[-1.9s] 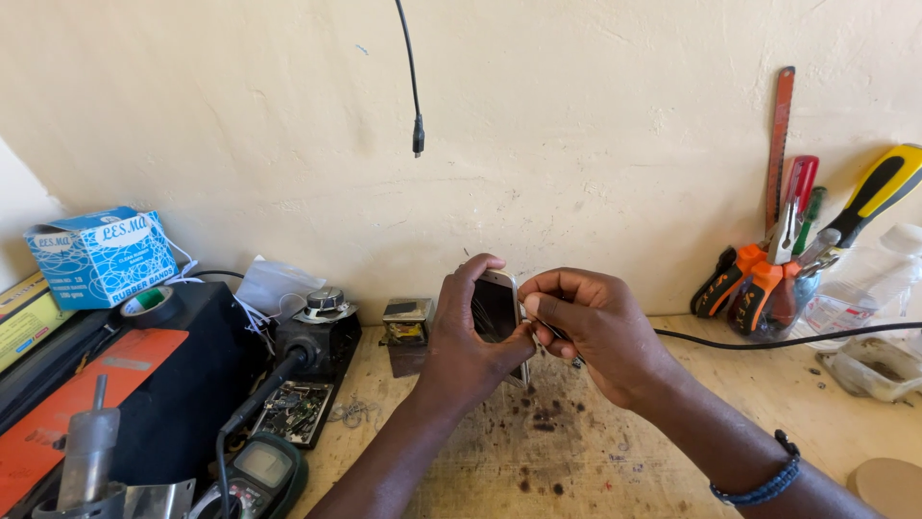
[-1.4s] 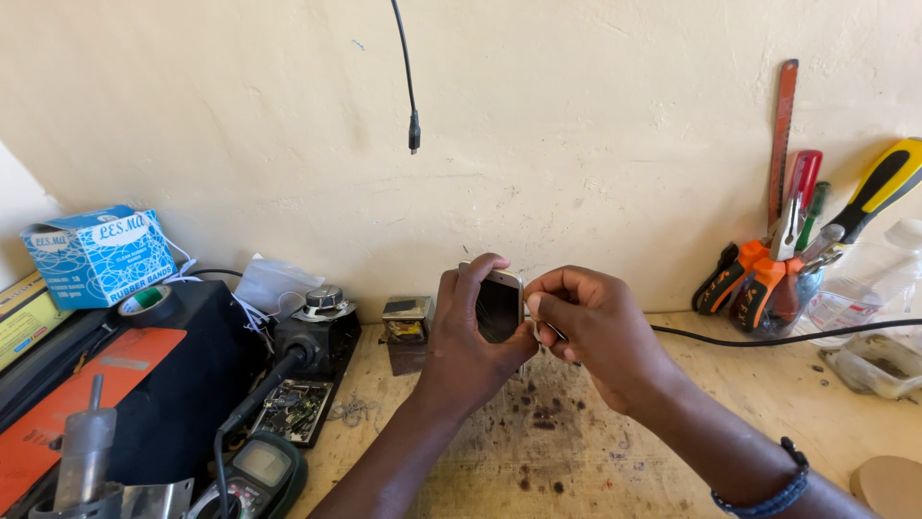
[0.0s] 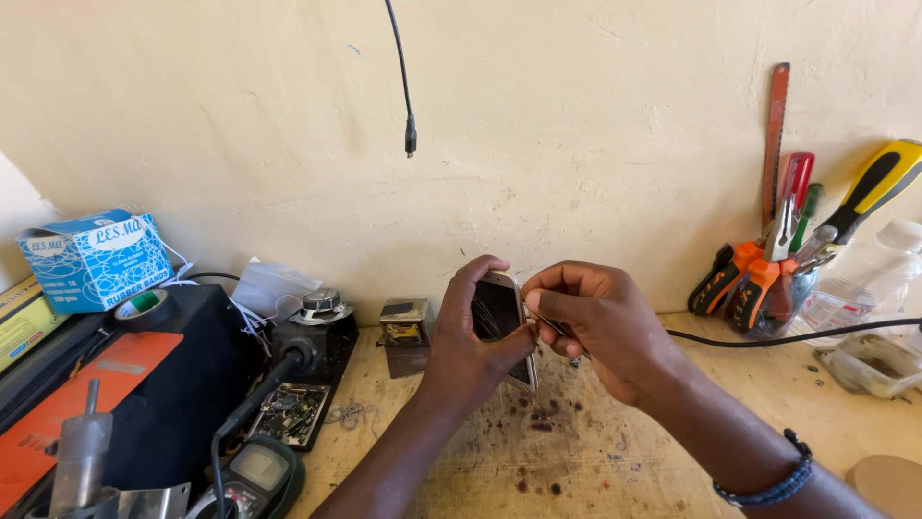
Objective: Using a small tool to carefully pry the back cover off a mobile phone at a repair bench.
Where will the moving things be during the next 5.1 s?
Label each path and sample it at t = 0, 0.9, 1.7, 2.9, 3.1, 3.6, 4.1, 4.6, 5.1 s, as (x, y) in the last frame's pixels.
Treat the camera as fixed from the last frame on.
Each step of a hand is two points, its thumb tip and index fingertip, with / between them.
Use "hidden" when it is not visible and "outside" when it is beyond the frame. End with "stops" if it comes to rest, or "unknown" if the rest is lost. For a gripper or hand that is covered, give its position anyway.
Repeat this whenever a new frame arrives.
thin metal pry tool: (558, 329) (555, 329) (553, 331) (557, 332) (560, 332) (559, 330) (537, 319) stops

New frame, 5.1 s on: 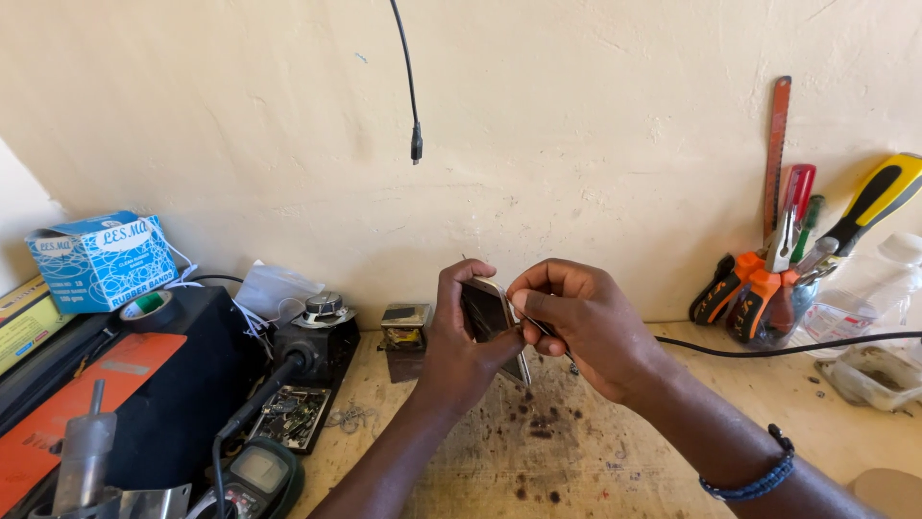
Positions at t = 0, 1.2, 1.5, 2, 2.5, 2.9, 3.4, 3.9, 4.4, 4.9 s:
left hand: (526, 333)/(493, 272) (506, 323)/(484, 290) (516, 321)/(490, 299) (510, 321)/(484, 297) (517, 317)/(487, 301) (517, 322)/(491, 300) (522, 320)/(492, 303) (509, 321)/(479, 296) (513, 321)/(477, 306) (515, 324)/(477, 309)
right hand: (520, 301)/(510, 300) (512, 308)/(504, 308) (511, 315)/(502, 313) (511, 311)/(502, 310) (518, 308)/(507, 309) (520, 310)/(510, 309) (525, 314)/(520, 312) (514, 328)/(501, 309) (515, 329)/(509, 319) (508, 333)/(507, 329)

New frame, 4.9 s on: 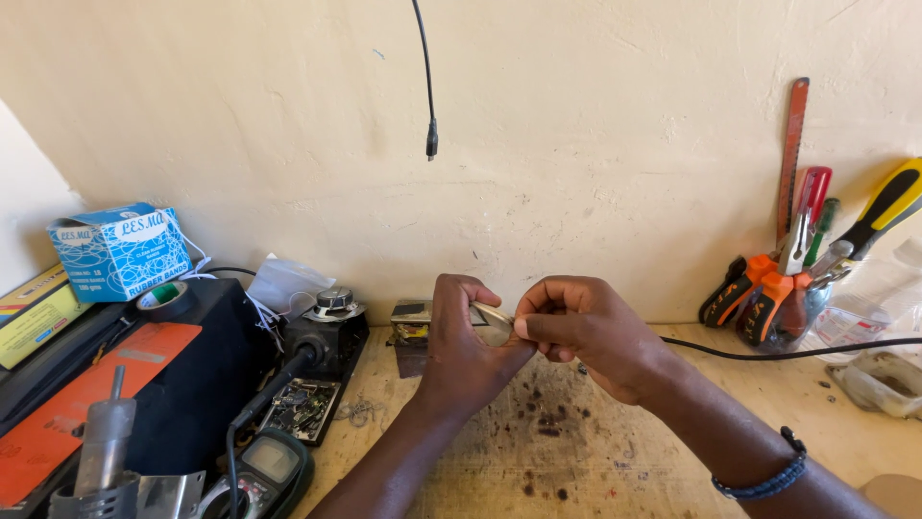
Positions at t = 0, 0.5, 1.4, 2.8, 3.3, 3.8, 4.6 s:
gold mobile phone: (491, 327) (488, 325) (492, 324) (502, 332) (518, 334) (504, 326) (505, 323)
left hand: (526, 320)/(488, 305) (523, 319)/(484, 306) (523, 314)/(487, 310) (519, 328)/(509, 312) (532, 334)/(525, 314) (524, 326)/(506, 303) (531, 321)/(504, 293)
right hand: (518, 329)/(517, 326) (517, 323)/(514, 320) (516, 334)/(517, 327) (540, 342)/(534, 330) (550, 345)/(547, 334) (536, 333)/(529, 325) (532, 329)/(529, 318)

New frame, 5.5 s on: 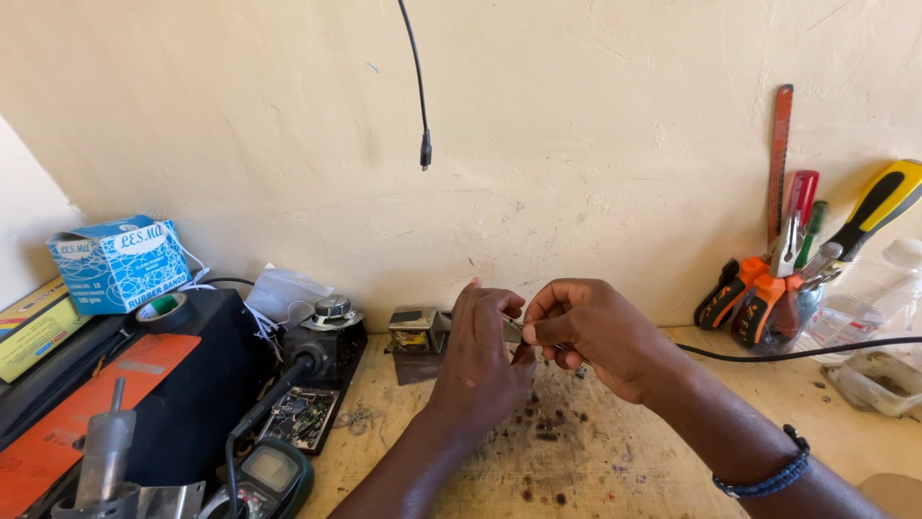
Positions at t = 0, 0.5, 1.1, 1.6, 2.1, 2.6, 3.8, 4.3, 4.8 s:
gold mobile phone: (513, 333) (511, 333) (501, 327) (505, 332) (495, 329) stops
thin metal pry tool: (559, 346) hidden hidden hidden hidden (539, 314) (552, 328) (554, 328) (551, 314)
left hand: (531, 345)/(520, 307) (535, 339)/(519, 300) (514, 333)/(503, 279) (519, 343)/(512, 286) (521, 348)/(519, 302) (530, 339)/(503, 289) (526, 340)/(513, 292) (529, 343)/(503, 294) (547, 345)/(498, 286)
right hand: (529, 337)/(530, 331) (524, 332)/(519, 334) (517, 333)/(530, 313) (523, 317)/(507, 312) (555, 315)/(544, 277) (519, 319)/(520, 312) (516, 329)/(515, 331) (519, 332)/(516, 335) (541, 316)/(528, 321)

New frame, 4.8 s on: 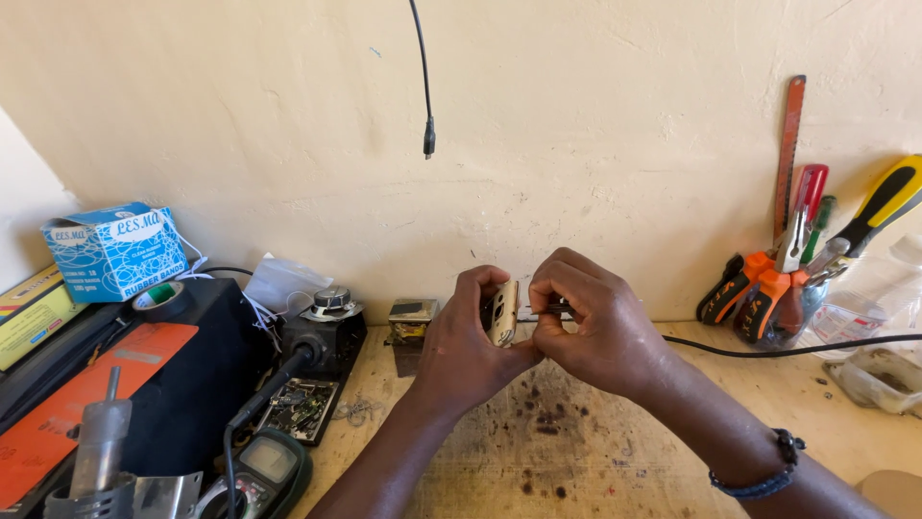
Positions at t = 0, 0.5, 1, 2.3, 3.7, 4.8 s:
thin metal pry tool: (558, 307) (552, 311) (552, 319) (588, 299) (558, 330) (557, 301)
right hand: (547, 308)/(534, 313) (538, 306)/(527, 317) (523, 311)/(515, 324) (528, 332)/(533, 351) (527, 326)/(524, 339) (541, 308)/(542, 301)

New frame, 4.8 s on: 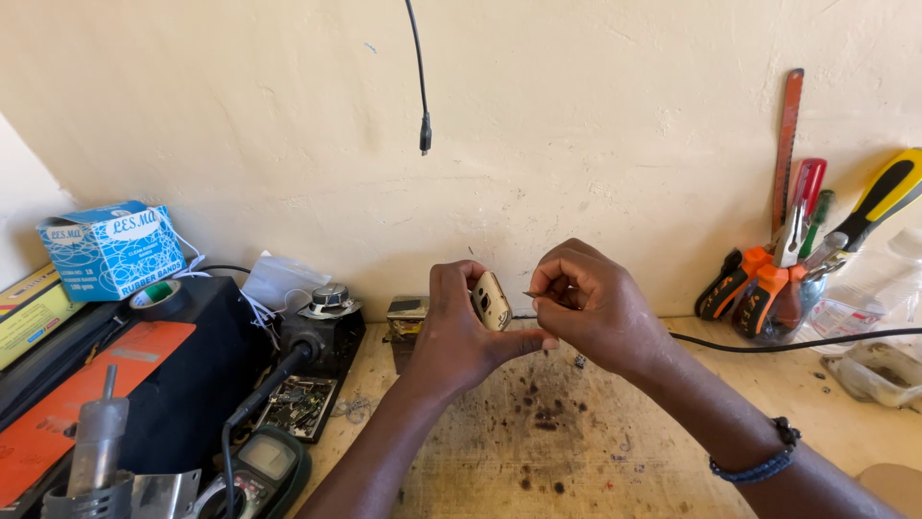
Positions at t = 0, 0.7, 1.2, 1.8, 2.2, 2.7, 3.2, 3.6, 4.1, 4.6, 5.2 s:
gold mobile phone: (490, 307) (489, 307) (474, 341) (485, 340) (487, 336) (486, 335) (492, 333) (496, 334) (506, 337) (500, 332) (495, 331)
thin metal pry tool: (555, 297) (561, 309) (563, 303) (578, 298) (595, 296) (585, 302) (566, 304) (567, 302) (565, 304) stops
left hand: (553, 336)/(483, 276) (546, 326)/(478, 276) (528, 320)/(478, 293) (545, 326)/(486, 283) (539, 332)/(475, 283) (535, 330)/(472, 279) (538, 329)/(470, 274) (512, 312)/(474, 261) (529, 367)/(501, 272) (527, 355)/(488, 266) (516, 292)/(483, 260)
right hand: (539, 303)/(539, 296) (530, 296)/(523, 306) (536, 294)/(538, 294) (537, 284)/(532, 290) (539, 285)/(538, 300) (536, 292)/(530, 309) (533, 308)/(532, 310) (542, 303)/(540, 302) (541, 303)/(538, 306) (531, 317)/(530, 321) (532, 307)/(525, 311)

